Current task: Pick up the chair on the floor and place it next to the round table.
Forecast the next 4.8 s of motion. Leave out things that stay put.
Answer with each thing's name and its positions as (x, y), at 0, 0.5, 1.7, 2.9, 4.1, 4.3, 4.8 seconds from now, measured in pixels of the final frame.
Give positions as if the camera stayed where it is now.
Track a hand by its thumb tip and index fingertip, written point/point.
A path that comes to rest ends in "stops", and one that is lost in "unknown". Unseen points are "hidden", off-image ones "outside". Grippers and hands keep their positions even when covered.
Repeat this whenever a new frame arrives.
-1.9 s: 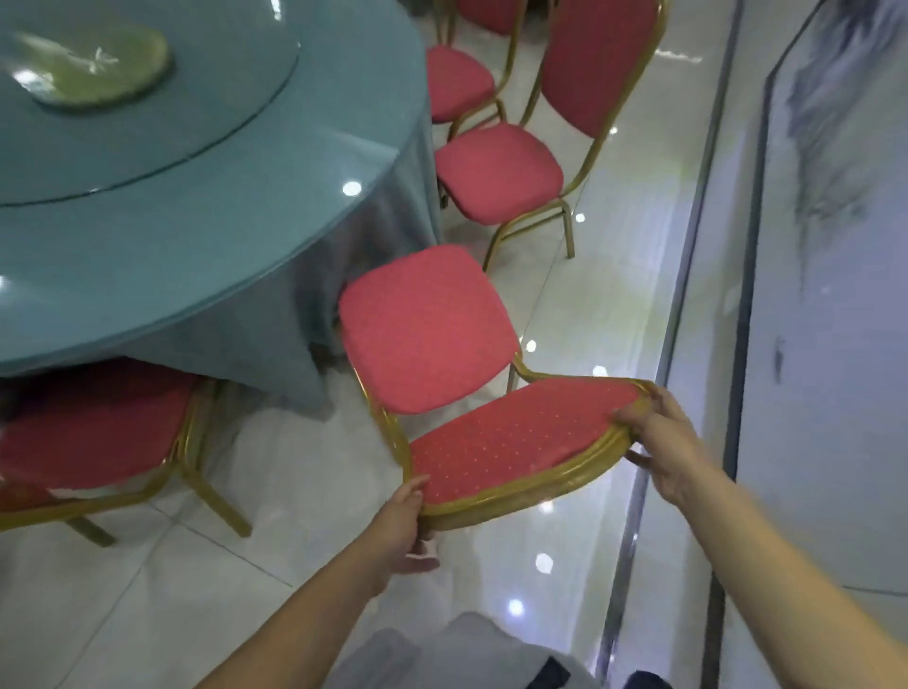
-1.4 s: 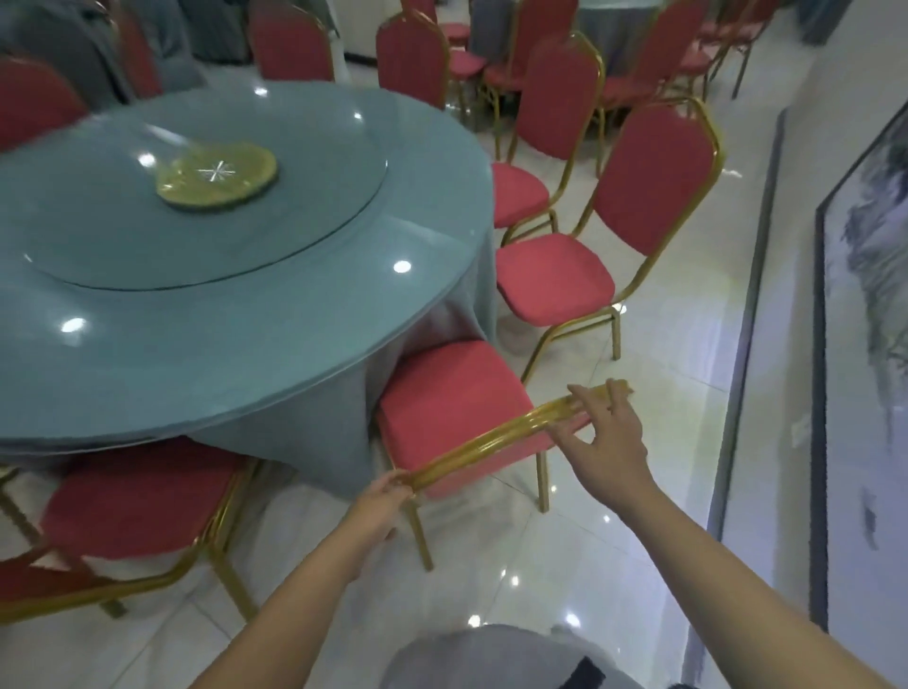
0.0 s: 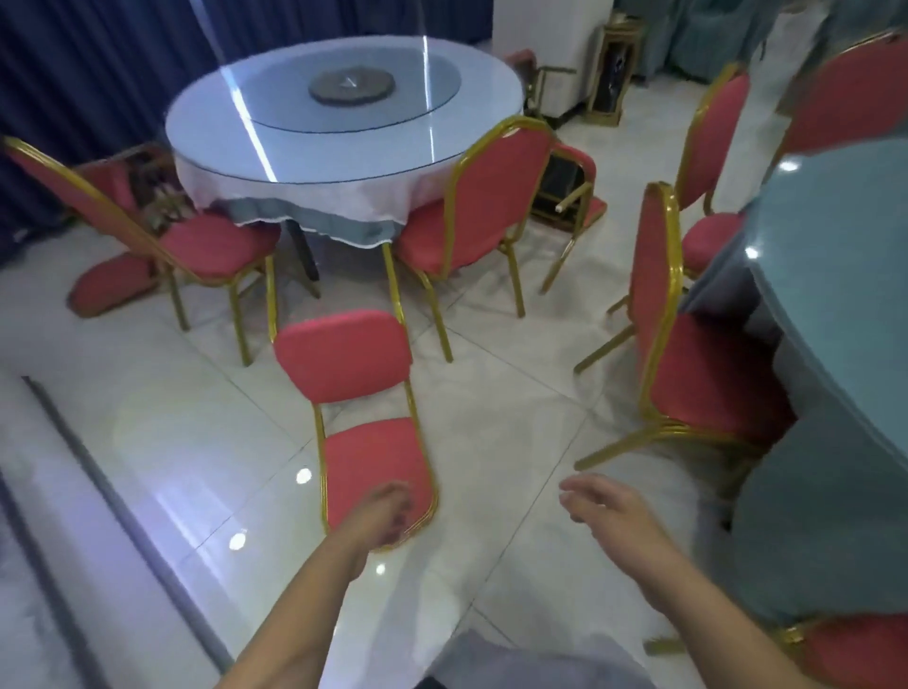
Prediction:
red chair with gold frame: (362, 412) (362, 412) (357, 417) (315, 283) stops
left hand: (413, 497)/(416, 492) (303, 535)/(308, 528) (315, 494)/(317, 501) (251, 306)/(243, 303) (6, 258)/(3, 253) outside outside
right hand: (562, 496)/(558, 492) (436, 424)/(442, 423) (406, 460)/(412, 468) (338, 274)/(343, 266) (46, 245)/(57, 241) (1, 219)/(14, 218) outside

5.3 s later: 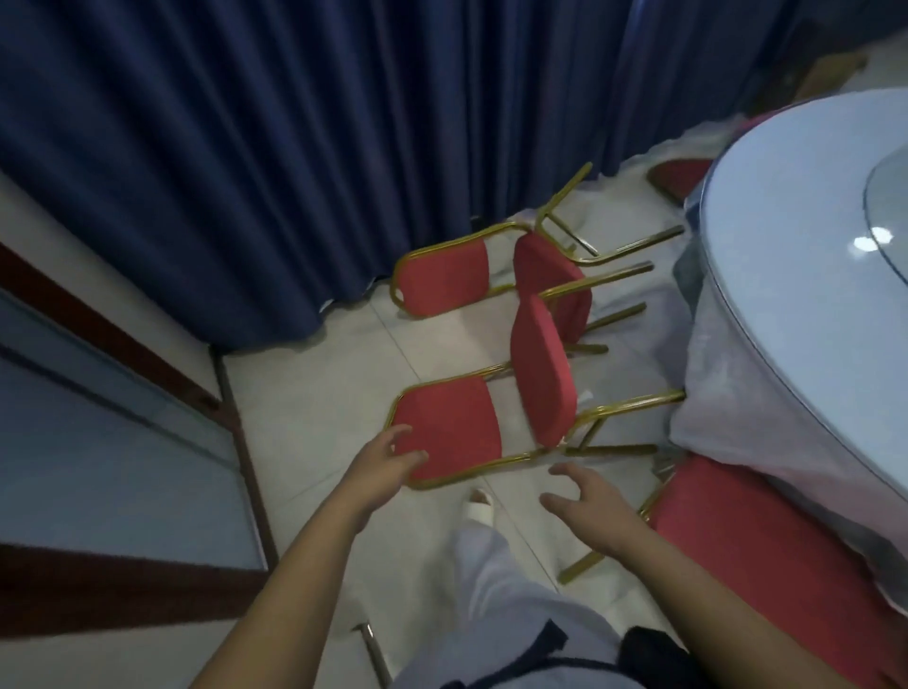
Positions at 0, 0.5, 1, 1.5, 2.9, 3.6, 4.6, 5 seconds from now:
red chair with gold frame: (504, 405) (504, 405) (504, 405) (504, 405) (483, 404) (447, 306) (638, 421) (638, 421)
left hand: (427, 448)/(415, 421) (413, 307)/(413, 298) (417, 261)/(424, 262) (374, 256)/(385, 262) (434, 381)/(427, 385) (401, 265)/(407, 269) (377, 188)/(391, 185) (387, 178)/(392, 182)
right hand: (541, 495)/(548, 469) (488, 334)/(500, 331) (476, 322)/(488, 335) (386, 322)/(401, 345) (437, 461)/(427, 468) (404, 369)/(392, 377) (381, 218)/(401, 239) (389, 193)/(402, 209)

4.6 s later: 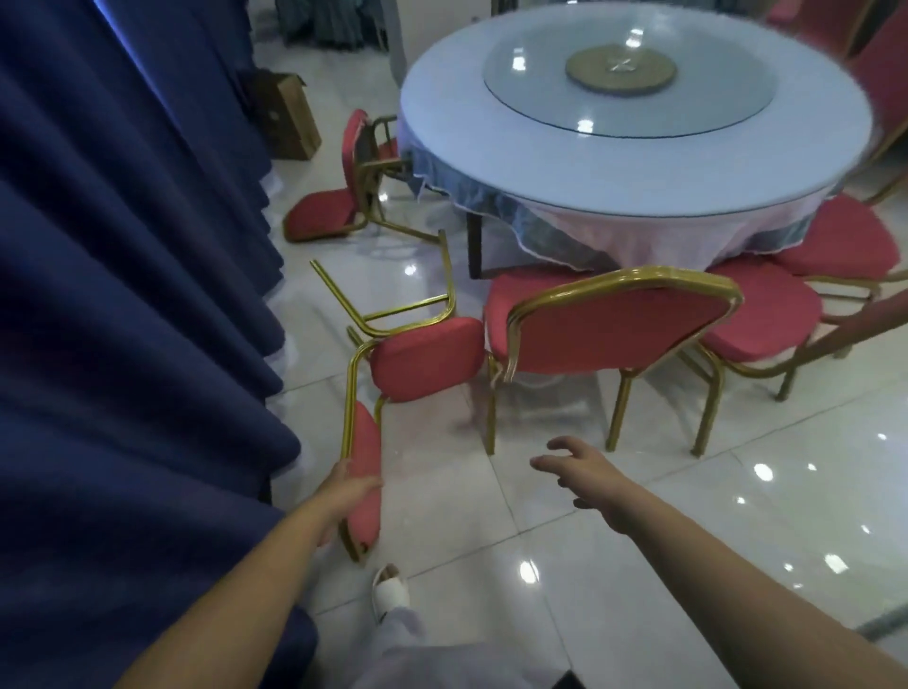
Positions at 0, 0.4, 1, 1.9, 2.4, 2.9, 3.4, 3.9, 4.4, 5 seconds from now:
red chair with gold frame: (397, 384) (397, 384) (397, 384) (389, 366) (368, 316) (356, 274) (372, 245) (395, 243) (401, 229) (401, 229)
left hand: (385, 476)/(357, 460) (287, 476)/(279, 476) (351, 504)/(332, 497) (331, 400)/(325, 403) (287, 260)/(281, 245) (248, 194)/(226, 174) (262, 146)/(265, 158) (267, 113)/(274, 120) (253, 116)/(258, 118) (232, 70)/(236, 68)
right hand: (532, 458)/(545, 446) (384, 463)/(404, 456) (385, 510)/(401, 507) (331, 491)/(370, 462) (331, 372)/(340, 350) (271, 269)/(270, 265) (282, 206)/(291, 211) (286, 123)/(301, 141) (262, 97)/(279, 101) (247, 65)/(256, 68)

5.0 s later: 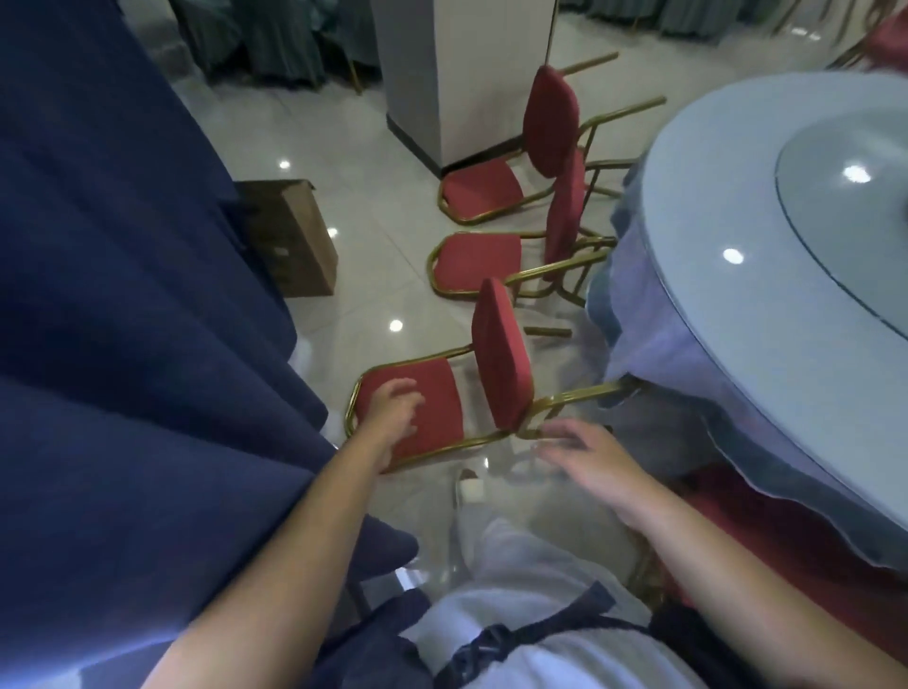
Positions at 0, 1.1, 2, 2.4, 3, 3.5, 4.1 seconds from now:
red chair with gold frame: (461, 391) (461, 391) (461, 391) (461, 391) (461, 391) (461, 391) (425, 394)
left hand: (419, 396)/(420, 382) (361, 206)/(367, 209) (369, 192)/(379, 199) (348, 210)/(359, 220) (388, 263)/(394, 269) (383, 347)/(381, 348) (397, 360)/(389, 367)
right hand: (529, 445)/(532, 429) (434, 219)/(444, 225) (362, 200)/(383, 215) (318, 258)/(328, 282) (326, 312)/(317, 334) (344, 393)/(332, 413) (352, 410)/(356, 409)

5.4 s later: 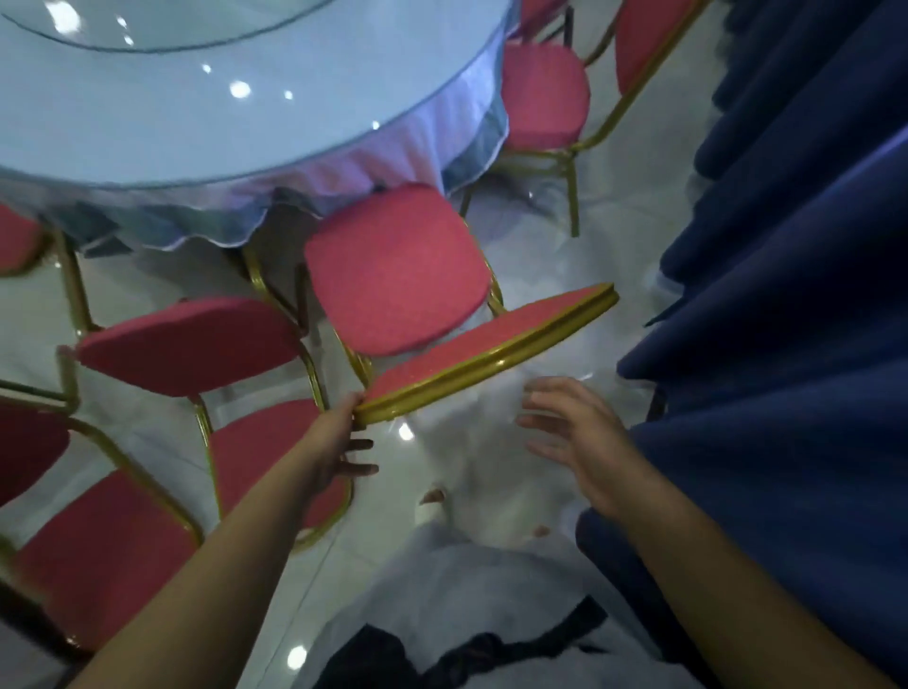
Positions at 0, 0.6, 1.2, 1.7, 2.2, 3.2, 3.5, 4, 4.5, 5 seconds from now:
red chair with gold frame: (433, 320) (412, 241) (476, 221) (470, 240) stops
red chair with gold frame: (241, 405) (241, 405) (241, 405) (241, 405) (241, 405) (241, 405) (241, 405) (268, 446) (287, 455) (253, 448)
left hand: (362, 390)/(375, 409) (365, 320)/(304, 273) (503, 307)/(431, 258) (372, 479)/(335, 465) (214, 676)/(229, 671) (129, 625)/(144, 632) (164, 587)/(172, 594) (231, 525)/(218, 537) (216, 527)/(226, 535) (105, 600)/(119, 616)
right hand: (530, 397)/(522, 389) (453, 242)/(435, 197) (575, 191)/(579, 180) (425, 431)/(407, 403) (323, 502)/(316, 470) (260, 476)/(275, 469) (265, 507)/(281, 500) (294, 469)/(329, 459) (304, 456)/(332, 463) (258, 483)/(298, 497)

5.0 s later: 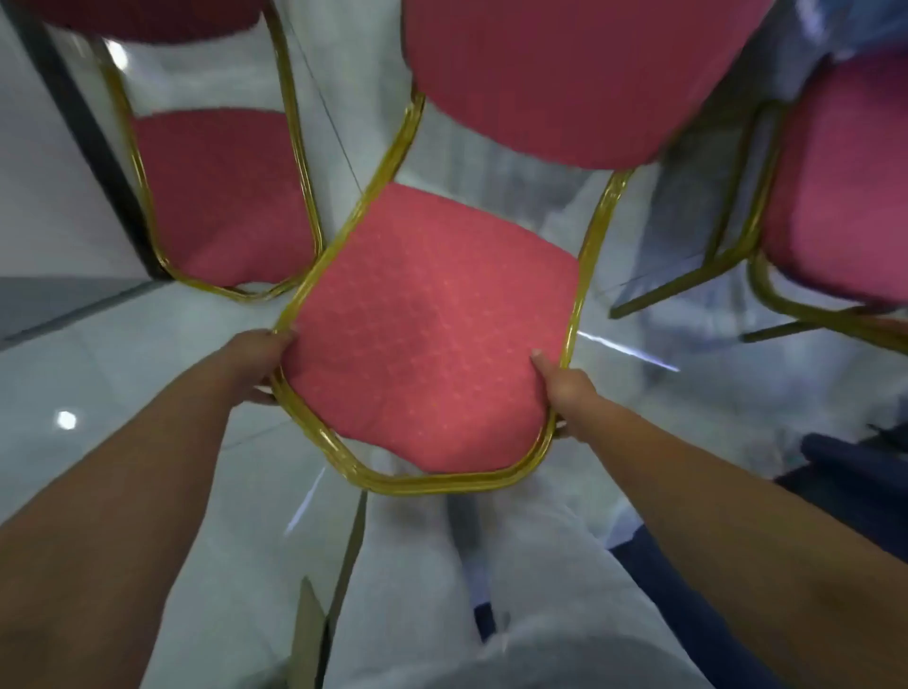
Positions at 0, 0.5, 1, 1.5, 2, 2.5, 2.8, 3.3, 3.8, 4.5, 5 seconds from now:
red chair with gold frame: (475, 249) (480, 233) (523, 154) (562, 111) (652, 120) (652, 120) (652, 120) (652, 120) hidden hidden hidden
red chair with gold frame: (213, 142) (213, 142) (213, 142) (213, 142) (213, 142) (213, 142) (213, 142) (213, 142) (213, 142) (195, 132) (222, 114)
left hand: (298, 326)/(297, 347) (243, 364)/(237, 383) (322, 256)/(297, 251) (292, 91)/(267, 114) (158, 293)/(191, 264) outside outside (155, 408)/(166, 395) (194, 300)/(193, 296) (171, 228)/(152, 221) (172, 225)/(146, 222)
right hand: (532, 343)/(539, 379) (595, 416)/(576, 426) (704, 444)/(675, 473) (641, 530)/(659, 493) (513, 475)/(577, 405) (188, 320)/(248, 249) (201, 275)/(241, 223) (284, 268)/(312, 252) (286, 255)/(307, 236) (275, 215)/(317, 213) (322, 207)/(351, 206)

